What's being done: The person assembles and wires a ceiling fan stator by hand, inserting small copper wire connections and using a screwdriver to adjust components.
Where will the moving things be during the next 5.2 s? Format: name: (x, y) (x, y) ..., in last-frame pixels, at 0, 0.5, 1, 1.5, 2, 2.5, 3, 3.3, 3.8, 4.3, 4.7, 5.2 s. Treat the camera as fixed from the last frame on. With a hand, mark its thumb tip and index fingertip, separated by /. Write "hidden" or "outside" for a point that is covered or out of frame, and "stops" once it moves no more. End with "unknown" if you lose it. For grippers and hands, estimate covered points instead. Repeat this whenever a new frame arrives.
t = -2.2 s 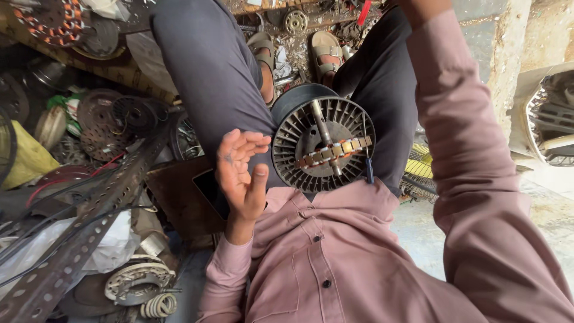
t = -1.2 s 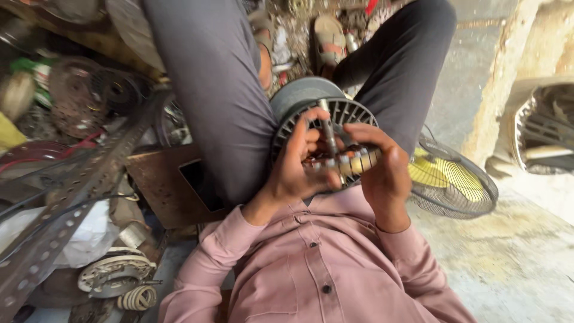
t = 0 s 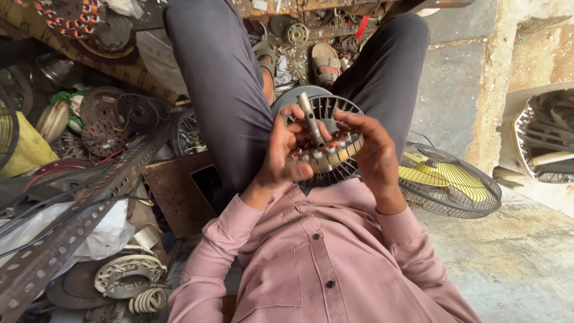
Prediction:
copper-wound fan stator with shaft: (326, 153) (325, 138) (326, 139) (331, 158) (331, 158) (331, 158) (331, 158) (331, 158) (331, 158) (331, 158) (331, 158) (320, 121)
small white insulation paper piece: hidden hidden hidden hidden outside outside outside outside (340, 90) (321, 185) (319, 184) (324, 166)
left hand: (309, 174)/(303, 116) (303, 136)/(312, 111) (301, 152)/(292, 113) (195, 60)/(184, 28) (235, 28)/(250, 29) (279, 37)/(282, 40) (293, 27)/(292, 31) (292, 46)/(292, 54) (313, 195)/(310, 193) (319, 191)/(314, 192) (315, 180)/(314, 185) (307, 126)/(314, 107)
right hand: (390, 147)/(350, 117) (359, 131)/(342, 111) (334, 145)/(354, 116) (369, 82)/(376, 67) outside outside outside outside (321, 199)/(323, 201) (326, 192)/(328, 195) (322, 192)/(322, 177) (322, 136)/(335, 132)

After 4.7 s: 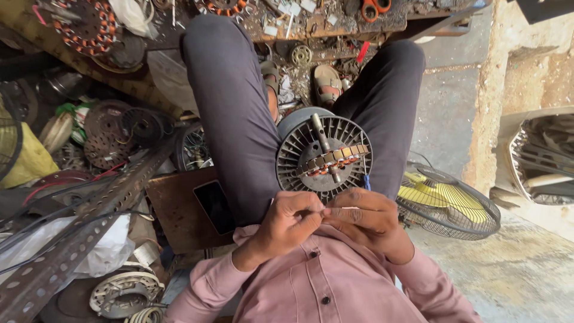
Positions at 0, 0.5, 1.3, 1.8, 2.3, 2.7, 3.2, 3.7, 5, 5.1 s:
copper-wound fan stator with shaft: (331, 161) (329, 158) (307, 129) (304, 119) (313, 178) (312, 200) (345, 198) (345, 198) (336, 133) (335, 131)
small white insulation paper piece: (324, 212) (330, 194) (340, 163) (338, 165) hidden hidden hidden hidden hidden hidden
small white insulation paper piece: hidden hidden hidden hidden hidden hidden (391, 153) (361, 232) hidden hidden
left hand: (321, 211)/(320, 216) (315, 161)/(322, 141) (325, 164)/(302, 129) (324, 158)/(305, 137) (317, 202)/(293, 188) (313, 211)/(296, 202) (317, 206)/(307, 203) (338, 222)/(337, 217) (325, 154)/(328, 132) (327, 153)/(329, 130)
right hand: (328, 224)/(328, 210) (329, 167)/(342, 165) (337, 161)/(352, 148) (334, 160)/(353, 151) (378, 51)/(384, 35) outside (379, 138)/(378, 136) (345, 221)/(351, 225) (337, 163)/(348, 161) (337, 163)/(347, 161)

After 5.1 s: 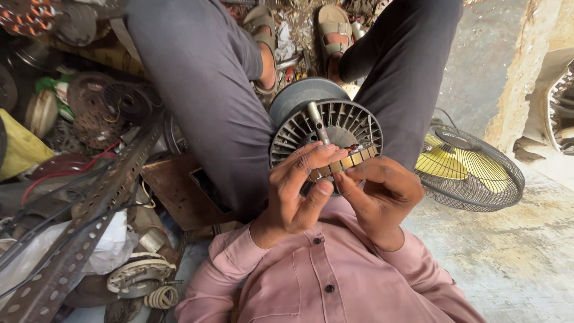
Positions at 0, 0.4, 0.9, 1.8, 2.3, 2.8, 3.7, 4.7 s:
copper-wound fan stator with shaft: (336, 161) (330, 159) (332, 179) (341, 184) (341, 184) (338, 174) (323, 156) (328, 180)
small white insulation paper piece: hidden (346, 170) (346, 183) (341, 227) (339, 226) (348, 179) hidden hidden
left hand: (327, 181)/(330, 147) (325, 179)/(330, 144) (332, 206)/(326, 179) (338, 230)/(333, 231) (337, 227)/(330, 234) (316, 192)/(325, 170) (332, 169)/(306, 145) (316, 171)/(295, 161)
right hand: (340, 176)/(353, 174) (339, 175)/(353, 174) (340, 194)/(361, 185) (345, 226)/(346, 229) (349, 235)/(346, 230) (342, 177)/(358, 182) (341, 162)/(368, 140) outside

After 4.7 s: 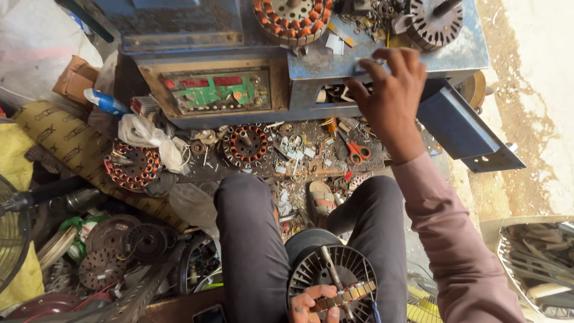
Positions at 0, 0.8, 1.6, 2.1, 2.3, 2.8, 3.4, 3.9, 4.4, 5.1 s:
copper-wound fan stator with shaft: (342, 296) (341, 294) (341, 281) (341, 281) (341, 281) (341, 281) (341, 281) (347, 279) (345, 281) (346, 285)
small white insulation paper piece: (361, 67) (341, 67) (347, 242) outside outside outside outside (349, 289) (345, 288) (325, 277)
left hand: (330, 288)/(312, 278) (329, 287)/(313, 275) outside/(336, 313) outside outside outside outside (339, 281)/(340, 280) (346, 293)/(335, 277) (332, 295)/(324, 277)
right hand: (342, 84)/(362, 58) (338, 84)/(341, 73) outside outside outside outside outside (351, 288)/(366, 291) (351, 287)/(354, 281) (367, 293)/(389, 276)

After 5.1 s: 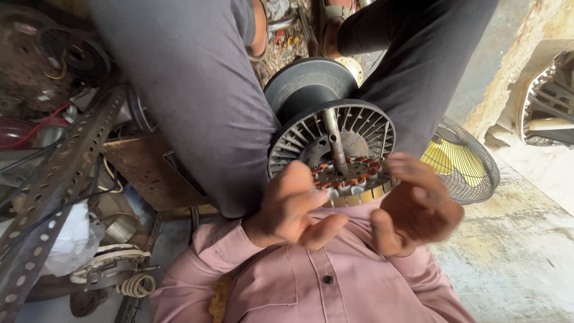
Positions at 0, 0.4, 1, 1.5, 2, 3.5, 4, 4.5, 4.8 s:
copper-wound fan stator with shaft: (348, 182) (349, 178) (349, 178) (349, 178) (349, 178) (344, 168) (329, 176) (318, 189) (325, 186)
small white insulation paper piece: (325, 192) (316, 251) (342, 259) (341, 247) (339, 246) (391, 172) hidden hidden hidden
left hand: (330, 215)/(323, 197) (311, 252)/(324, 234) (334, 256)/(332, 254) (338, 255)/(338, 255) (335, 244)/(335, 243) (348, 200)/(323, 159) (336, 206)/(298, 163) (310, 240)/(282, 195) (253, 193)/(240, 166)
right hand: (379, 208)/(423, 198) (333, 260)/(340, 249) (354, 268)/(357, 266) (343, 239)/(345, 243) (344, 251)/(344, 247) (353, 184)/(372, 176) (340, 197)/(355, 176) (341, 224)/(347, 188) (341, 252)/(357, 214)

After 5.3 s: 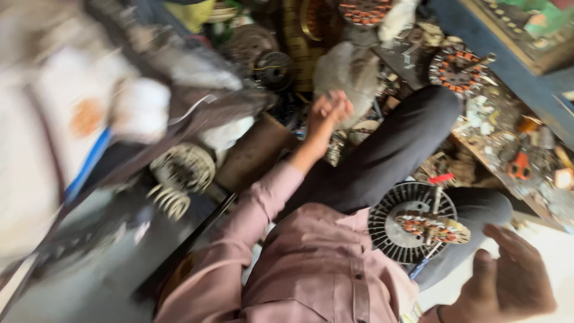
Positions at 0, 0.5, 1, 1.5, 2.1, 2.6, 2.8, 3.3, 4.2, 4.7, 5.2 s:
blue-handled screwdriver: (422, 264) (422, 264) (422, 264) (422, 264) (422, 264) (422, 264) (422, 264) (460, 255) (498, 273) stops
bunch of white insulation paper pieces: hidden hidden hidden hidden hidden hidden (456, 265) (442, 250) stops
small white insulation paper piece: hidden hidden hidden hidden hidden hidden hidden hidden (431, 246) (429, 255) (420, 255)
left hand: (346, 102)/(348, 98) (366, 85)/(364, 85) (377, 92)/(375, 92) (379, 99)/(379, 97) (381, 84)/(381, 81) (419, 202)/(420, 204) (432, 256)/(437, 252) (418, 248)/(432, 231) (415, 240)/(420, 233) (435, 256)/(432, 253) (415, 252)/(415, 252)
right hand: (472, 244)/(492, 237) (528, 297)/(527, 300) (487, 309)/(480, 308) (492, 313)/(478, 307) outside/(502, 319) (488, 305)/(495, 298) (430, 269)/(438, 256) (434, 253)/(440, 247) (429, 253)/(436, 249) (423, 259)/(424, 260) (422, 260)/(420, 260)

